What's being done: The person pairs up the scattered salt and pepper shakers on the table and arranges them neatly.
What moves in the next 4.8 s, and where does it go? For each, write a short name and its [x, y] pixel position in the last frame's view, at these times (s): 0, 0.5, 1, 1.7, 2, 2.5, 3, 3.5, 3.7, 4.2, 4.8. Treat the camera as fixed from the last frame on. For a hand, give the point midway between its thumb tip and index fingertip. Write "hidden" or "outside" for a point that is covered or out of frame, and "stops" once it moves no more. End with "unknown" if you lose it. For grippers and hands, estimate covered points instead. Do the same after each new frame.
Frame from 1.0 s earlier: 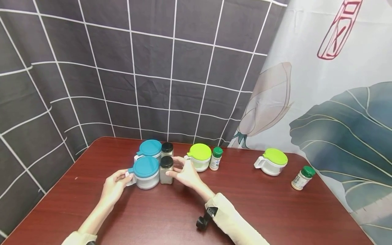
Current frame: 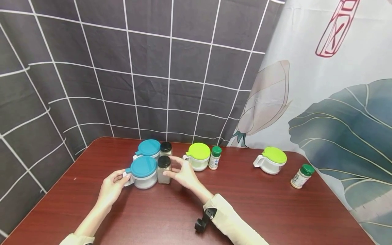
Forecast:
left hand: [129, 174] [126, 167] [131, 167] [154, 172] [165, 173] [182, 173] [198, 178] [206, 179] [209, 179] [216, 180] [222, 184]
right hand: [168, 166] [170, 167] [175, 167] [186, 169] [192, 168] [202, 169] [213, 171] [226, 169] [230, 168] [237, 169] [248, 174]

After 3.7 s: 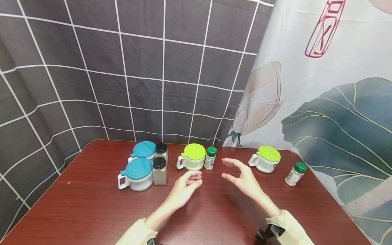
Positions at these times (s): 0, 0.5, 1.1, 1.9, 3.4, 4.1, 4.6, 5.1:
left hand: [205, 179] [211, 180] [217, 183] [225, 176] [239, 167] [243, 165] [244, 163] [244, 160]
right hand: [225, 168] [232, 168] [243, 173] [259, 170] [284, 162] [293, 163] [298, 164] [301, 164]

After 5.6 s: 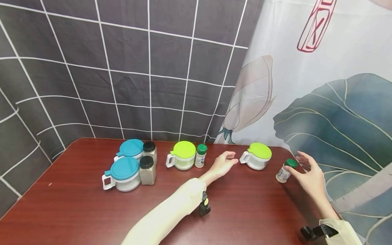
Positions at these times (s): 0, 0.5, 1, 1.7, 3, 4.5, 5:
white seasoning pot with lime green lid: [258, 156] [258, 156] [258, 156] [258, 156] [257, 157] [251, 163] [250, 165]
left hand: [239, 157] [242, 158] [245, 156] [249, 156] [250, 163] [244, 160] [242, 162]
right hand: [296, 160] [299, 161] [297, 164] [294, 166] [293, 166] [293, 168] [292, 170]

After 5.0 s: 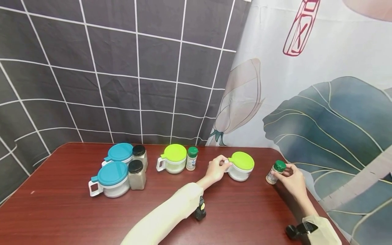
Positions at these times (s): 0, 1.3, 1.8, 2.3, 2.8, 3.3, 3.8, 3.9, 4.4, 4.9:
white seasoning pot with lime green lid: [241, 166] [236, 167] [235, 167] [232, 170] [225, 171] [217, 173] [210, 173] [209, 173] [205, 174] [199, 175]
labeled shaker with green cap: [276, 172] [270, 170] [264, 169] [261, 169] [255, 170] [248, 170] [241, 171] [239, 171] [232, 171] [226, 172]
left hand: [233, 164] [230, 164] [228, 163] [223, 166] [216, 168] [208, 170] [200, 171] [199, 171] [194, 172] [189, 175]
right hand: [281, 170] [275, 166] [269, 165] [266, 165] [259, 167] [252, 167] [243, 168] [242, 168] [235, 168] [228, 169]

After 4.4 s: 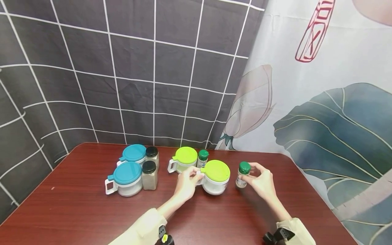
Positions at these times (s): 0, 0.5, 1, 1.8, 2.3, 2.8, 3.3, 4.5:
white seasoning pot with lime green lid: [216, 177] [210, 178] [203, 179] [195, 180] [190, 181] [187, 183] [185, 182] [184, 182]
labeled shaker with green cap: [243, 175] [237, 175] [230, 177] [220, 178] [213, 180] [210, 181] [208, 181] [205, 182]
left hand: [205, 174] [200, 177] [192, 179] [184, 180] [178, 181] [176, 182] [174, 183] [173, 184]
right hand: [245, 172] [238, 172] [232, 174] [222, 175] [215, 176] [212, 177] [209, 179] [207, 181]

